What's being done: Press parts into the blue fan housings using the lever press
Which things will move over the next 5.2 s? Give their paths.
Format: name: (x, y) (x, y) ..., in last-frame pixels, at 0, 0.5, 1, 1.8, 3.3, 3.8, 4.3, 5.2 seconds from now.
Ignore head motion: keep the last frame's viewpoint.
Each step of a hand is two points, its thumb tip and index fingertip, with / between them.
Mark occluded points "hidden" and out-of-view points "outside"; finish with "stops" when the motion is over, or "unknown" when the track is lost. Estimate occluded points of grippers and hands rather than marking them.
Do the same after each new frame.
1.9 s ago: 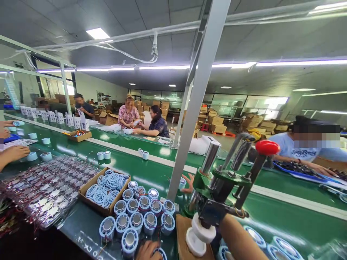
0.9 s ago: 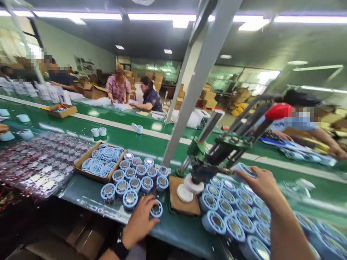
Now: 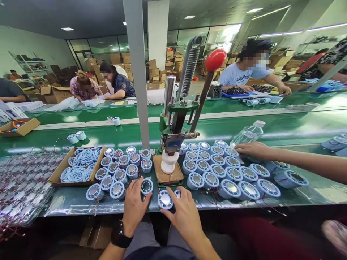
press lever with red knob: (204, 92) (204, 92) (204, 92) (204, 92) (198, 102) (208, 106) (222, 111) (204, 95)
blue fan housing: (165, 199) (162, 195) (167, 195) (160, 194) (165, 165) (166, 167) (168, 166) (178, 176)
blue slotted plastic ring: (146, 186) (149, 204) (160, 196) (160, 192) (164, 163) hidden hidden (179, 173)
blue fan housing: hidden (138, 186) (138, 186) (138, 186) (138, 186) (138, 186) (140, 186) (151, 181)
left hand: (147, 191)/(142, 178) (148, 209)/(141, 191) (157, 203)/(154, 182) (159, 201)/(158, 182) (175, 170)/(167, 156) (172, 176)/(161, 156) (146, 202)/(146, 184) (94, 162)/(91, 167)
right hand: (164, 208)/(166, 189) (160, 199)/(159, 185) (166, 202)/(165, 183) (165, 203)/(161, 182) (209, 44)/(194, 61) unknown

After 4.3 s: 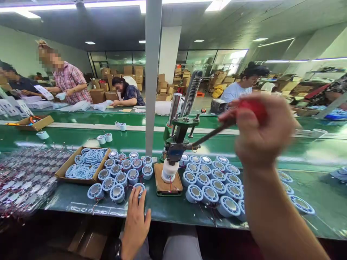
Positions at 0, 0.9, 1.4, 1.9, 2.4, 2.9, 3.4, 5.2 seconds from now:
press lever with red knob: (221, 128) (205, 113) stops
blue fan housing: (169, 174) (177, 185) (251, 167) hidden hidden hidden hidden hidden
blue slotted plastic ring: hidden (178, 182) (251, 163) hidden hidden hidden hidden hidden
blue fan housing: (139, 191) (151, 186) (151, 186) (151, 186) (151, 194) (160, 205) (157, 204) (170, 171)
blue slotted plastic ring: hidden hidden (129, 180) (140, 204) (139, 202) (141, 201) (157, 201) hidden
left hand: (144, 206)/(146, 189) (100, 161)/(97, 165) (123, 183)/(128, 181) (131, 212)/(141, 197) (140, 208)/(139, 192) (142, 204)/(139, 192) (156, 207)/(157, 188) (139, 135)/(138, 131)
right hand: (234, 113)/(233, 102) (174, 185)/(184, 174) (244, 159)/(247, 159) (227, 163)/(230, 160) (153, 201)/(145, 195) (157, 210)/(161, 193) (157, 211)/(161, 191) (201, 117)/(211, 99)

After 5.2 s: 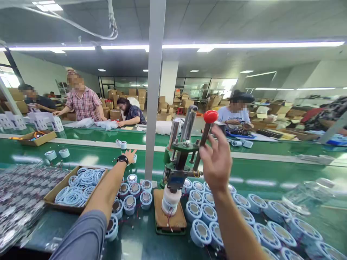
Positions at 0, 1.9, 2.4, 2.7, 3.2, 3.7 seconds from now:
blue fan housing: (132, 157) (144, 215) (144, 215) (144, 215) (158, 251) (164, 251)
blue slotted plastic ring: hidden hidden (142, 252) (141, 245) (134, 246) (152, 247)
left hand: (139, 156)/(138, 151) (80, 172)/(77, 167) (129, 243)/(139, 243) (134, 258)/(143, 252) (134, 254)/(137, 247) (152, 255)/(151, 227)

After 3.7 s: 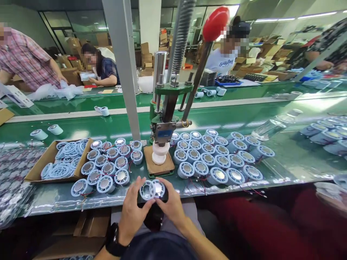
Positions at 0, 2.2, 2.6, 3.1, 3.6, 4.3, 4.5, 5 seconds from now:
press lever with red knob: (198, 71) (203, 81) (199, 76) stops
blue fan housing: (158, 189) (159, 157) (157, 158) (173, 174) hidden hidden hidden hidden
blue slotted plastic ring: (147, 191) hidden hidden (174, 172) hidden hidden hidden hidden
blue fan housing: (121, 177) (133, 178) (134, 170) (134, 170) (134, 170) (143, 178) (151, 185) (149, 194)
blue slotted plastic ring: hidden hidden hidden hidden (137, 205) (135, 193) (135, 192) (136, 191)
left hand: (148, 195)/(144, 178) (146, 194)/(146, 176) (114, 174)/(117, 164) unknown
right hand: (158, 194)/(158, 181) (232, 33)/(230, 1) (160, 156)/(177, 139) (172, 171)/(177, 161) unknown

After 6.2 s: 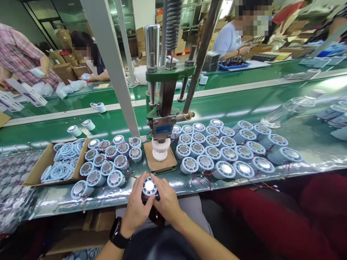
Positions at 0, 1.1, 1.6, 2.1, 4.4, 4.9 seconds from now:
press lever with red knob: (202, 54) (197, 55) (237, 75) hidden (197, 57) (197, 57)
blue fan housing: (150, 188) (160, 151) (160, 153) (160, 153) (334, 132) hidden
blue slotted plastic ring: (150, 186) hidden hidden hidden (338, 129) hidden
blue fan housing: (115, 180) (115, 180) (115, 180) (136, 182) (134, 156) (134, 156)
left hand: (150, 192)/(145, 173) (166, 154)/(161, 141) (156, 166)/(145, 142) (138, 193)/(141, 182) unknown
right hand: (152, 192)/(150, 174) outside unknown

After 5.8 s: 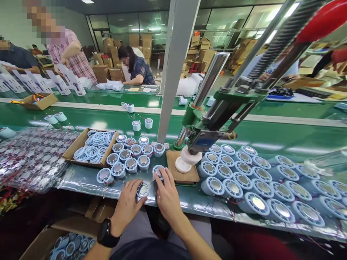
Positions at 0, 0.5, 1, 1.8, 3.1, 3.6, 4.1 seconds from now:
blue fan housing: (158, 173) (178, 194) (166, 191) (175, 162) (185, 164) stops
blue slotted plastic ring: (143, 190) (148, 187) (166, 188) (176, 159) hidden hidden hidden
blue fan housing: (149, 123) (149, 123) (149, 123) (149, 123) (149, 123) (175, 120) (139, 116)
left hand: (144, 195)/(143, 183) (148, 194)/(149, 177) (165, 194)/(166, 175) (180, 166)/(176, 153) unknown
right hand: (163, 188)/(153, 173) (178, 203)/(178, 203) (167, 196)/(169, 180) unknown

